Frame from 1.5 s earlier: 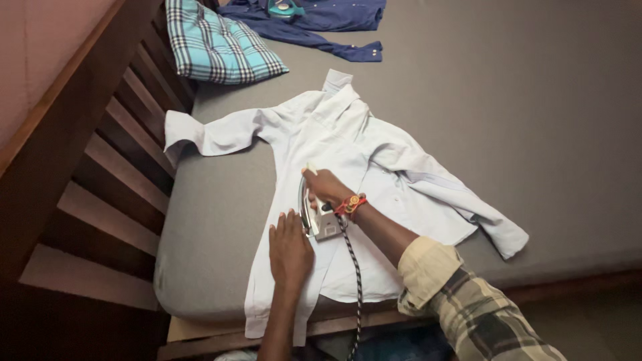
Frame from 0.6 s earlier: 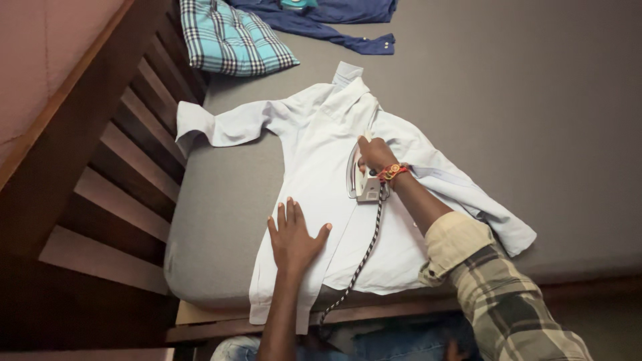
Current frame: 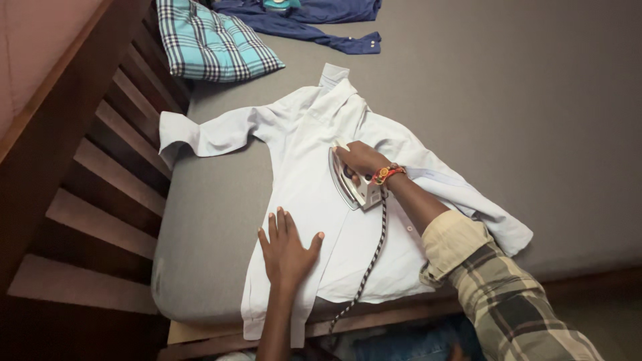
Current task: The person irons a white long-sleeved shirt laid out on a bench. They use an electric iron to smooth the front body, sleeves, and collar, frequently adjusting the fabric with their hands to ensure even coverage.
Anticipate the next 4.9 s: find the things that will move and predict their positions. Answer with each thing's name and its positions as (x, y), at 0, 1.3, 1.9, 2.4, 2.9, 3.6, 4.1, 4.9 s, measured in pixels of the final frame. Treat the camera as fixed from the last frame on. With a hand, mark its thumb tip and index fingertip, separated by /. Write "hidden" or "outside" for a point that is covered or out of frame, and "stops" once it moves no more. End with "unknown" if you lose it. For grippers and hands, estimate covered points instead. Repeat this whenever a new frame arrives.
chrome electric iron: (354, 179) (321, 152) (316, 173) (319, 172) (323, 189) (302, 253) (314, 227) (338, 173)
left hand: (321, 235)/(282, 213) (320, 233)/(281, 210) (323, 234)/(281, 211) (325, 234)/(280, 213) (315, 254)/(269, 234) (297, 286)/(243, 276) (296, 288)/(242, 277) (309, 216)/(297, 199)
right hand: (335, 149)/(347, 168) (302, 117)/(315, 129) (297, 153)/(310, 148) (298, 153)/(316, 151) (299, 177)/(317, 172) (274, 248)/(298, 237) (284, 217)/(309, 211) (315, 155)/(337, 155)

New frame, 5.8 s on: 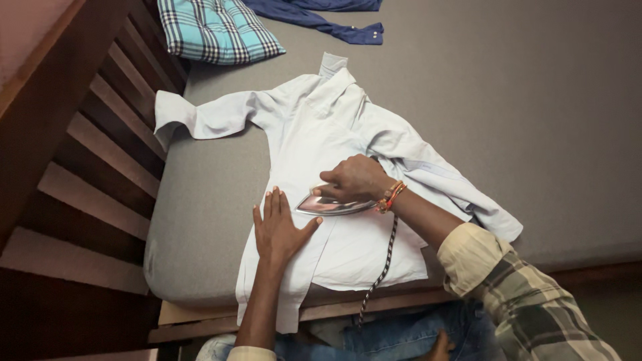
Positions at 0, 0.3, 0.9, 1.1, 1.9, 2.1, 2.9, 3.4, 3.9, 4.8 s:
chrome electric iron: (339, 201) (331, 215) (335, 215) (356, 201) (336, 217) (344, 210) (324, 218) (302, 186) (298, 179) (318, 241)
left hand: (321, 221)/(279, 191) (318, 231)/(276, 198) (289, 222)/(287, 207) (307, 230)/(286, 210) (315, 238)/(281, 207) (317, 240)/(280, 208) (321, 239)/(271, 205) (322, 239)/(270, 205) (309, 225)/(270, 204) (257, 222)/(257, 212)
right hand: (316, 194)/(338, 188) (309, 210)/(332, 199) (316, 208)/(337, 199) (338, 191)/(357, 185) (313, 211)/(337, 202) (323, 200)/(345, 193) (298, 206)/(323, 200) (279, 165)/(302, 167) (275, 160)/(298, 164) (298, 237)/(327, 224)

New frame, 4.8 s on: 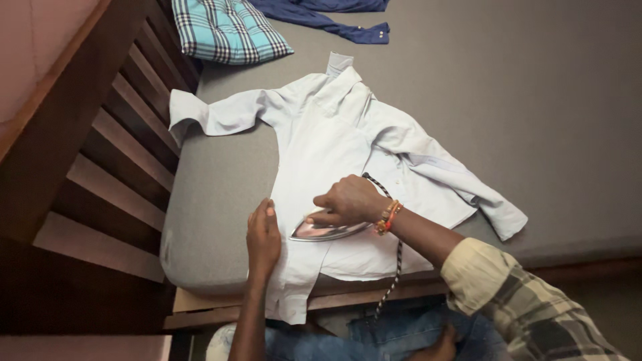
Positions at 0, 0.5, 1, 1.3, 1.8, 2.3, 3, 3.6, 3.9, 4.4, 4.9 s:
chrome electric iron: (329, 226) (333, 227) (317, 210) (304, 193) (282, 175) (288, 177) (336, 227) (310, 230) (306, 228) (335, 186) (358, 160)
white long-sleeved shirt: (339, 168) (339, 168) (339, 168) (339, 168) (339, 168) (339, 168) (339, 168) (339, 168) (339, 168) (394, 163) (389, 170)
left hand: (270, 210)/(269, 201) (293, 216)/(280, 197) (293, 213)/(276, 194) (280, 213)/(267, 194) (308, 218)/(295, 205) (313, 221)/(289, 199) (302, 219)/(284, 199) (299, 220)/(293, 215) (297, 224)/(287, 225) (330, 173)/(321, 174) (356, 143)/(346, 145)
right hand: (310, 221)/(337, 210) (308, 218)/(331, 212) (290, 198)/(314, 195) (279, 178)/(302, 180) (258, 157)/(282, 162) (265, 158)/(286, 162) (313, 188)/(316, 209) (309, 206)/(281, 218) (332, 209)/(308, 224) (385, 144)/(378, 138) (395, 143)/(395, 133)

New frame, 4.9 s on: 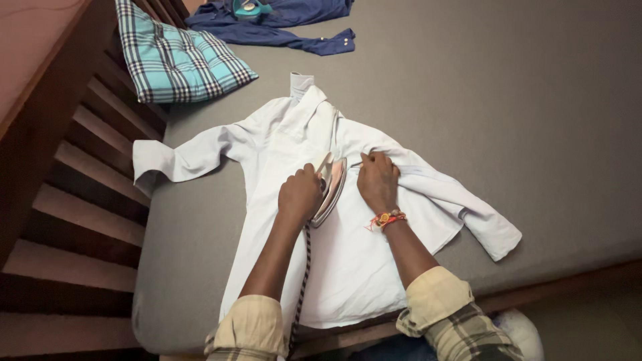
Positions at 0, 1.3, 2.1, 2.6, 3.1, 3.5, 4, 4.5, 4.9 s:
chrome electric iron: (324, 192) (294, 198) (278, 171) (286, 186) (313, 204) (288, 186) (271, 174) (275, 186) (285, 210)
white long-sleeved shirt: (340, 218) (330, 214) (330, 213) (330, 212) (342, 216) (330, 214) (326, 213) stops
left hand: (320, 175)/(310, 178) (291, 172)/(279, 177) (273, 145)/(263, 151) (287, 162)/(276, 167) (312, 180)/(300, 185) (288, 159)/(274, 163) (269, 150)/(257, 156) (274, 162)/(263, 167) (282, 186)/(271, 192)
right hand: (363, 166)/(361, 156) (367, 164)/(366, 157) (362, 169)/(361, 160) (362, 167)/(362, 159) (365, 167)/(364, 160) (365, 168)/(363, 160) (360, 172)/(361, 162) (319, 193)/(328, 171) (316, 174)/(325, 173)

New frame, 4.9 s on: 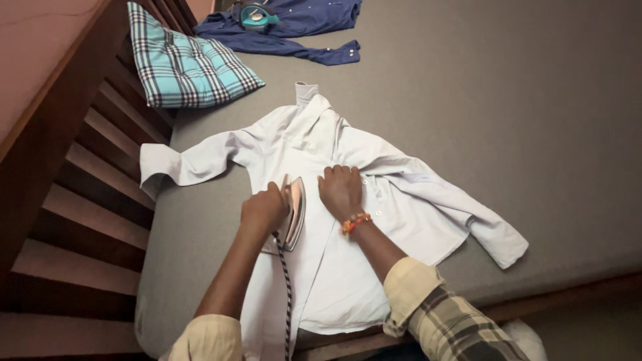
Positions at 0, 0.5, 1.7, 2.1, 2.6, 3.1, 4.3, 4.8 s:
chrome electric iron: (287, 215) (285, 195) (279, 185) (294, 190) (283, 174) (276, 161) (270, 171) (274, 196)
left hand: (285, 191)/(273, 196) (283, 168)/(270, 173) (280, 161)/(267, 165) (294, 170)/(283, 171) (281, 148)/(269, 156) (273, 135)/(260, 145) (269, 146)/(257, 153) (273, 174)/(261, 180)
right hand: (319, 180)/(328, 178) (319, 189)/(325, 169) (331, 179)/(336, 163) (332, 178)/(337, 163) (332, 178)/(336, 164) (332, 178)/(337, 163) (344, 175)/(355, 157) (347, 175)/(357, 158)

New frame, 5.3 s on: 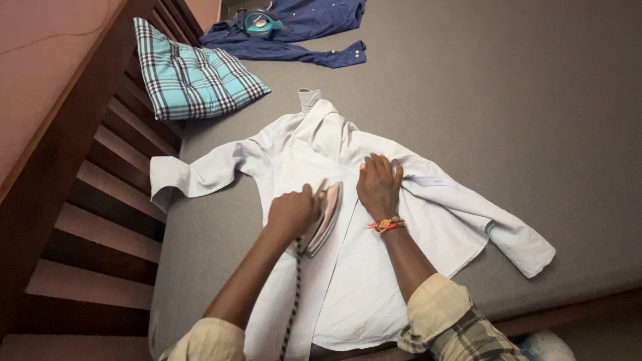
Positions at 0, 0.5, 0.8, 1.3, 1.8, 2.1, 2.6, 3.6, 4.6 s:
chrome electric iron: (319, 218) (331, 203) (311, 191) (289, 173) (283, 165) (284, 165) (280, 177) (314, 229) (285, 177)
left hand: (320, 197)/(305, 200) (330, 178)/(316, 183) (310, 166)/(297, 172) (287, 147)/(274, 154) (282, 138)/(269, 148) (281, 138)/(269, 147) (280, 152)/(267, 160) (316, 204)/(300, 211) (281, 150)/(270, 159)
right hand: (363, 167)/(367, 158) (364, 176)/(351, 164) (364, 179)/(352, 165) (362, 180)/(352, 165) (354, 173)/(344, 163) (333, 187)/(339, 168) (334, 185)/(343, 166) (360, 182)/(348, 169) (358, 182)/(347, 171)

